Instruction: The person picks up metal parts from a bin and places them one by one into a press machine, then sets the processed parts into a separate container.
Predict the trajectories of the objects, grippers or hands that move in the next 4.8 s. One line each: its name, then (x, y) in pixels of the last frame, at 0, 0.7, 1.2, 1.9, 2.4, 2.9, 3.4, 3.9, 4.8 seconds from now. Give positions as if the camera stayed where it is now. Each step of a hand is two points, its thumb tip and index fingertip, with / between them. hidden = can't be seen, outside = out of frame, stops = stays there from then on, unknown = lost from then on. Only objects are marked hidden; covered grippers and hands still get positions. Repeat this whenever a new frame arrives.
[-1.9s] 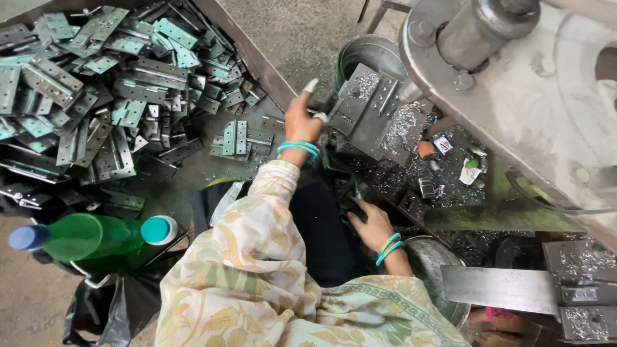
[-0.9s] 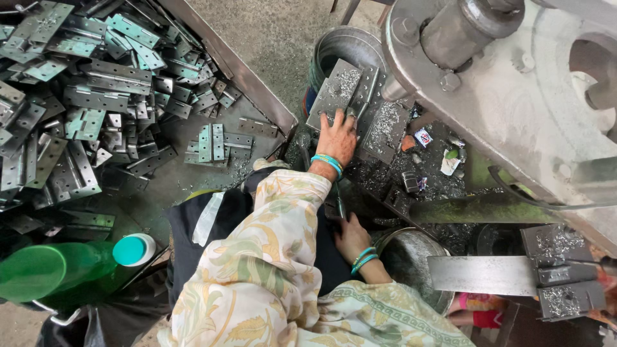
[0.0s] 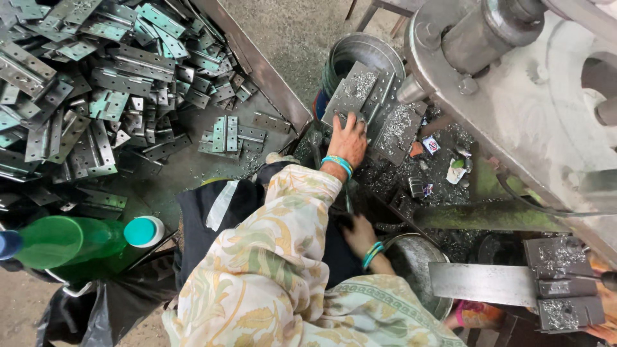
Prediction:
steel hinge: (378, 98) (381, 92) (376, 106) (378, 100) (368, 130) (366, 145) (384, 144) (368, 130) (367, 118)
machine lever with black handle: (349, 218) (353, 213) (345, 224) (342, 228) (350, 211) (365, 196) (363, 232) (363, 232) (350, 216)
left hand: (363, 138)/(360, 130) (363, 131)/(362, 124) (358, 119)/(355, 98) (368, 124)/(368, 113) (354, 156)/(348, 152) (356, 155)/(360, 144) (356, 135)/(356, 117) (351, 141)/(353, 129) (364, 131)/(360, 127)
right hand: (344, 225)/(344, 210) (348, 222)/(350, 207) (339, 233)/(340, 220) (333, 232)/(331, 217) (347, 216)/(352, 204) (360, 204)/(369, 183) (397, 161)/(404, 150) (365, 157)/(365, 139) (343, 230)/(351, 197)

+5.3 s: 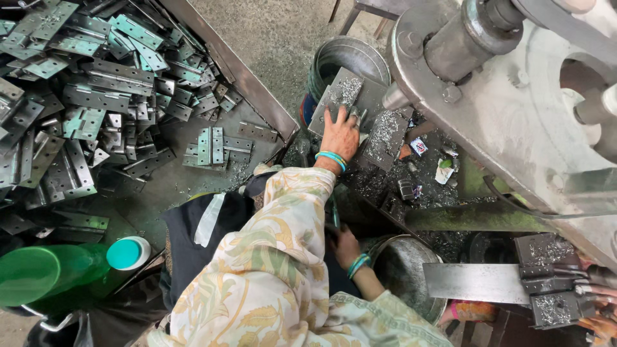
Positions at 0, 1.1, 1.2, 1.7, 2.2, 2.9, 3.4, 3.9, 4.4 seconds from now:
steel hinge: (361, 119) (361, 112) (363, 112) (365, 106) (364, 97) stops
steel hinge: (257, 131) (257, 131) (257, 131) (257, 131) (257, 131) (255, 127) (248, 118) (276, 103) (352, 126)
machine lever with black handle: (336, 229) (340, 217) (334, 233) (340, 216) (342, 212) (346, 207) stops
left hand: (355, 133)/(353, 125) (351, 130)/(351, 122) (352, 130)/(352, 122) (353, 131)/(353, 119) (332, 112)/(329, 95) (258, 136)/(255, 127) (241, 126)/(236, 112) (268, 105)/(260, 82) (345, 141)/(345, 128)
right hand: (329, 236)/(330, 219) (339, 229)/(341, 215) (329, 238)/(331, 224) (340, 226)/(342, 213) (339, 220)/(341, 207) (340, 209)/(339, 194) (339, 209)/(339, 194) (338, 212)/(341, 196) (341, 215)/(347, 197)

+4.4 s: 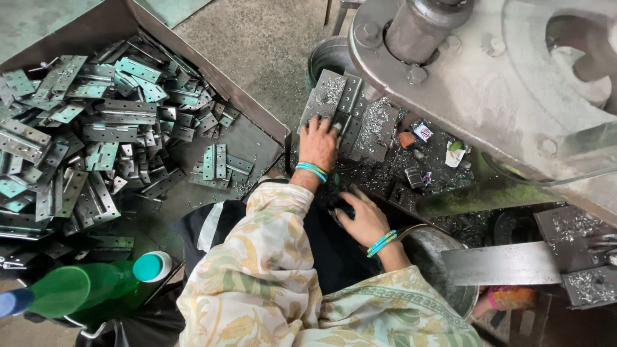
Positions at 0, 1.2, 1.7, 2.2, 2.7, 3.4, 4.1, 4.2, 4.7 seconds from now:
steel hinge: (340, 125) (342, 103) (342, 104) (345, 101) (342, 92) (347, 93) (344, 102) stops
machine lever with black handle: (342, 204) (345, 215) (343, 205) (341, 222) (337, 221) (342, 226) (342, 216) (340, 213) (336, 225)
left hand: (336, 141)/(335, 128) (339, 148)/(336, 140) (341, 147)/(336, 139) (339, 144)/(337, 134) (337, 135)/(335, 126) (338, 133)/(339, 124) (338, 132)/(338, 121) stops
right hand: (337, 212)/(342, 193) (339, 229)/(342, 215) (341, 214)/(344, 201) (337, 228)/(335, 213) (335, 227)/(335, 217) (333, 230)/(336, 215) (337, 224)/(339, 210) (339, 223)/(341, 210) (334, 232)/(331, 218)

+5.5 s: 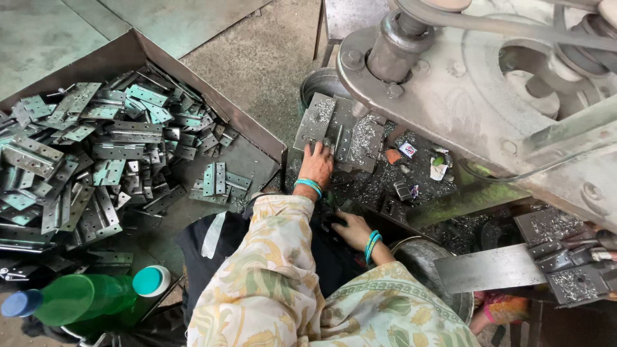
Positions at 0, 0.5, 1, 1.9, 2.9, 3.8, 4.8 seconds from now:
steel hinge: (338, 138) (332, 157) (352, 155) (339, 135) (333, 137) (340, 125) (341, 120)
machine lever with black handle: (334, 221) (343, 208) (348, 235) (338, 227) (339, 215) (336, 236) (339, 226)
left hand: (328, 163)/(328, 154) (324, 164)/(328, 151) (324, 156)/(323, 140) (334, 154)/(332, 146) (335, 160)/(330, 154) (334, 146)/(333, 141) (336, 144)/(334, 139)
right hand: (334, 225)/(338, 212) (337, 210)/(341, 195) (370, 166)/(375, 155) (331, 238)/(333, 222) (337, 223)/(337, 215) (330, 238)/(328, 225) (337, 234)/(336, 224)

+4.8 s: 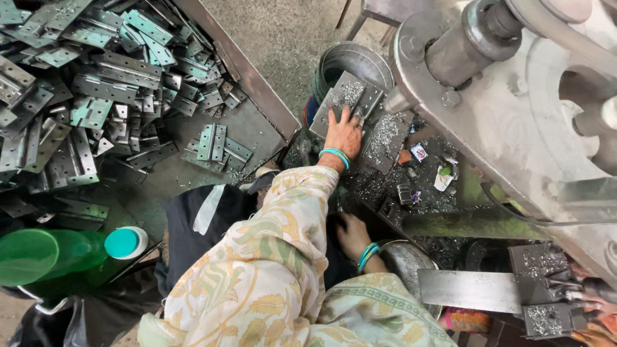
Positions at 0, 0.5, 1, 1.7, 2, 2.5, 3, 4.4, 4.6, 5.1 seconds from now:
steel hinge: (212, 143) (212, 143) (210, 140) (242, 142) (252, 137) (361, 102) (361, 109) (370, 103) (370, 97) (371, 94)
left hand: (359, 133)/(357, 125) (326, 115)/(325, 94) (236, 141)/(221, 131) (252, 143)/(247, 131) (252, 139)/(245, 119) (348, 119)/(350, 97) (350, 151)/(347, 138) (355, 143)/(353, 136) (355, 136)/(355, 128) (353, 130)/(352, 125)
right hand: (337, 226)/(337, 216) (341, 220)/(343, 207) (343, 214)/(341, 201) (344, 213)/(342, 200) (344, 214)/(342, 201) (344, 215)/(346, 200) (339, 216)/(345, 195) (336, 228)/(337, 215) (341, 224)/(343, 210) (341, 224)/(342, 210)

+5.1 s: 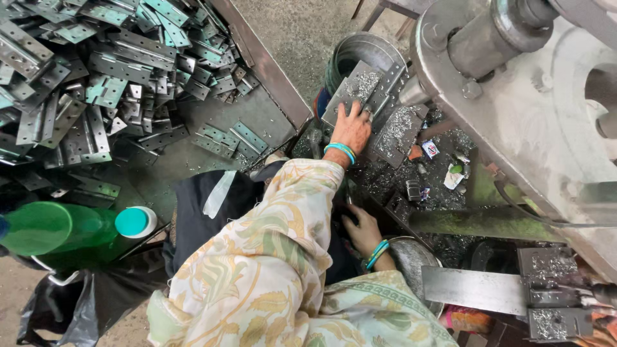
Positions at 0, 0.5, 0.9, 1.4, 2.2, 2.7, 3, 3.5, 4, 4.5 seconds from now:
steel hinge: (385, 92) (381, 102) (384, 101) (376, 112) (371, 145) (376, 143) (368, 127) (368, 118) (375, 111) (377, 107)
machine lever with black handle: (349, 213) (339, 222) (336, 228) (348, 209) (361, 235) (361, 235) (361, 235) (336, 221) (343, 218) (347, 212)
left hand: (364, 128)/(363, 122) (367, 129)/(368, 116) (369, 128)/(366, 122) (362, 139)/(359, 134) (366, 151)/(370, 137) (350, 128)/(356, 104) (354, 147)/(356, 133) (356, 140)/(357, 127) (362, 131)/(362, 123) (363, 127)/(362, 122)
right hand: (345, 222)/(348, 208) (330, 225)/(330, 212) (326, 227)/(328, 212) (346, 214)/(351, 201) (374, 194)/(393, 171) (386, 161)/(394, 152) (363, 163)/(367, 146) (328, 228)/(325, 214) (339, 227)/(342, 214) (345, 218)/(346, 207)

